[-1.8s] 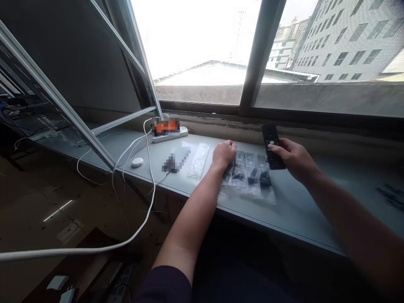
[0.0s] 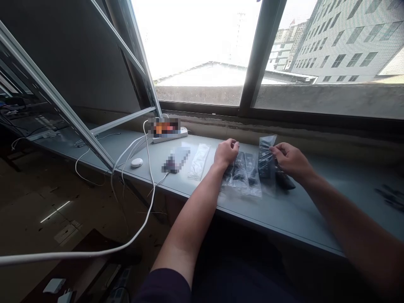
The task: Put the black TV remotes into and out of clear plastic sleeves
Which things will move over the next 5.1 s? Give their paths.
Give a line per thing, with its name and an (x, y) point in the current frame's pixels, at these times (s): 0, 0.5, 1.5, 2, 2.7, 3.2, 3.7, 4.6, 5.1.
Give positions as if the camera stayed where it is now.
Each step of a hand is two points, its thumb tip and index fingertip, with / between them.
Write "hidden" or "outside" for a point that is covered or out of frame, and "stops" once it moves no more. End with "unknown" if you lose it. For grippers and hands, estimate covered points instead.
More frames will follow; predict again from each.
clear plastic sleeve: (267, 165) (268, 172) (263, 167) (264, 167) (258, 161) (259, 162) (256, 160) (257, 159) (254, 154)
left hand: (238, 142)/(239, 144) (248, 142)/(246, 148) (245, 135)/(241, 150) (248, 136)/(245, 150) (244, 132)/(240, 147) (246, 135)/(246, 148) unknown
right hand: (269, 148)/(272, 153) (256, 152)/(258, 153) (252, 161)/(253, 169) (253, 160)/(251, 167) (253, 162)/(253, 165) (252, 161)/(251, 165) (252, 161)/(251, 166) (252, 159)/(251, 168) (253, 159)/(253, 163)

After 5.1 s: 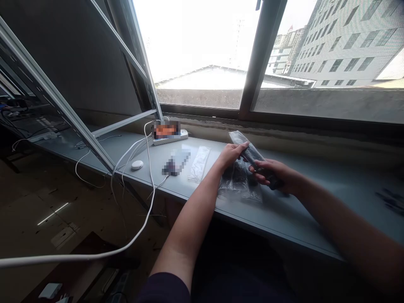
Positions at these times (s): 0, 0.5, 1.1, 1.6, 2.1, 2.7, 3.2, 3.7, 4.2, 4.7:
clear plastic sleeve: (254, 157) (249, 155) (250, 155) (244, 148) (240, 144) (227, 140) (232, 147) (230, 140) (232, 142) (228, 143)
left hand: (250, 141)/(246, 157) (245, 138)/(244, 150) (251, 142)/(245, 157) (248, 140)/(246, 153) (247, 141)/(244, 152) (234, 136)/(236, 142) (242, 139)/(244, 141) (224, 131)/(228, 134) (219, 136)/(221, 137) (225, 143)/(222, 135)
right hand: (253, 162)/(253, 166) (254, 162)/(252, 166) (254, 160)/(252, 170) (254, 160)/(252, 168) (254, 159)/(252, 169) (255, 159)/(249, 161) (259, 153)/(250, 151) (257, 156)/(250, 156) (256, 157)/(248, 155) (263, 159)/(250, 155)

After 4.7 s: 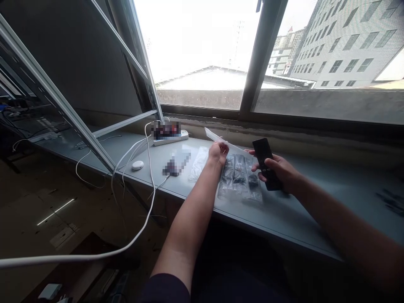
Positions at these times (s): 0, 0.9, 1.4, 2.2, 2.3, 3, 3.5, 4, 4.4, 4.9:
black TV remote: (268, 164) (268, 167) (268, 168) (269, 168) (269, 169) (269, 170) (264, 156) (264, 155) (268, 159) (271, 156)
clear plastic sleeve: (229, 144) (230, 149) (234, 147) (203, 156) (201, 159) (200, 163) stops
left hand: (226, 143)/(223, 136) (236, 135)/(237, 127) (218, 133)/(230, 131) (206, 147)/(203, 137) (203, 151)/(200, 140) (264, 145)/(263, 146) (230, 135)/(233, 142) (230, 142)/(230, 150) (233, 144)/(232, 151) (233, 147)/(233, 153)
right hand: (263, 160)/(250, 155) (261, 159)/(247, 158) (259, 157)/(244, 159) (257, 156)/(248, 159) (257, 156)/(248, 159) (265, 148)/(250, 155) (264, 149)/(254, 155) (265, 149)/(256, 151) (269, 150)/(256, 148) (270, 148)/(257, 149)

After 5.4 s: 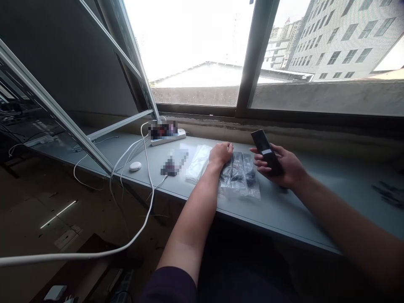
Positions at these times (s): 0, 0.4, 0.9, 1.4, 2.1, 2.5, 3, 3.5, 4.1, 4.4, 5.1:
black TV remote: (267, 153) (265, 153) (263, 154) (267, 154) (262, 155) (261, 158) (261, 154) (261, 149) (265, 165) (263, 168) (264, 173)
right hand: (266, 146)/(255, 146) (267, 146)/(253, 145) (264, 146)/(254, 147) (266, 144)/(256, 146) (265, 147)/(257, 147) (259, 153)/(253, 149) (252, 156)/(254, 150) (252, 156)/(252, 151) (258, 161)/(257, 151) (255, 166)/(255, 158) (250, 164)/(258, 170)

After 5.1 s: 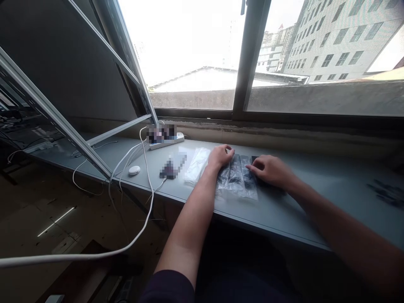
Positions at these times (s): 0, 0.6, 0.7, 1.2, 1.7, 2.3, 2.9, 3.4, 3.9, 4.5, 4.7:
black TV remote: (247, 173) (249, 171) (250, 171) (248, 167) (249, 163) (250, 162) (251, 162) (252, 162) (255, 164) (250, 163) (251, 163)
clear plastic sleeve: (249, 178) (251, 174) (253, 174) (251, 172) (252, 169) (254, 166) (254, 166) (254, 165) (254, 164) (246, 159) (246, 158)
left hand: (234, 150)/(232, 151) (237, 155)/(234, 151) (236, 153)/(234, 150) (240, 144)/(241, 147) (235, 139)/(235, 145) (235, 135)/(234, 148) (235, 134)/(233, 149) (237, 135)/(234, 151) (241, 138)/(235, 154) (237, 135)/(230, 149) (238, 136)/(229, 149)
right hand: (247, 166)/(255, 172) (250, 162)/(256, 167) (250, 160)/(257, 165) (248, 155)/(252, 162) (248, 154)/(242, 159) (246, 163)/(241, 162) stops

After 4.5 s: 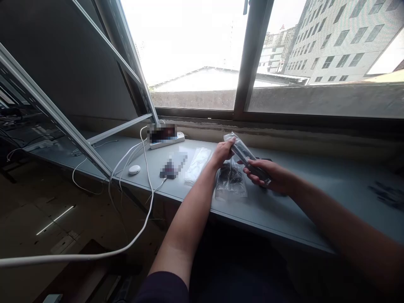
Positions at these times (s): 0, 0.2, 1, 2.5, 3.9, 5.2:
black TV remote: (251, 163) (252, 164) (256, 167) (260, 168) (266, 161) (265, 161)
clear plastic sleeve: (247, 159) (247, 159) (248, 157) (245, 152) (231, 139) (227, 146)
left hand: (238, 135)/(230, 149) (239, 136)/(230, 149) (245, 141)/(238, 156) (246, 143)/(238, 156) (233, 137)/(231, 140) (206, 134)/(206, 132)
right hand: (247, 162)/(242, 161) (248, 163)/(242, 161) (247, 162)/(243, 162) (250, 157)/(247, 167) (256, 151)/(249, 150) (253, 153)/(247, 153)

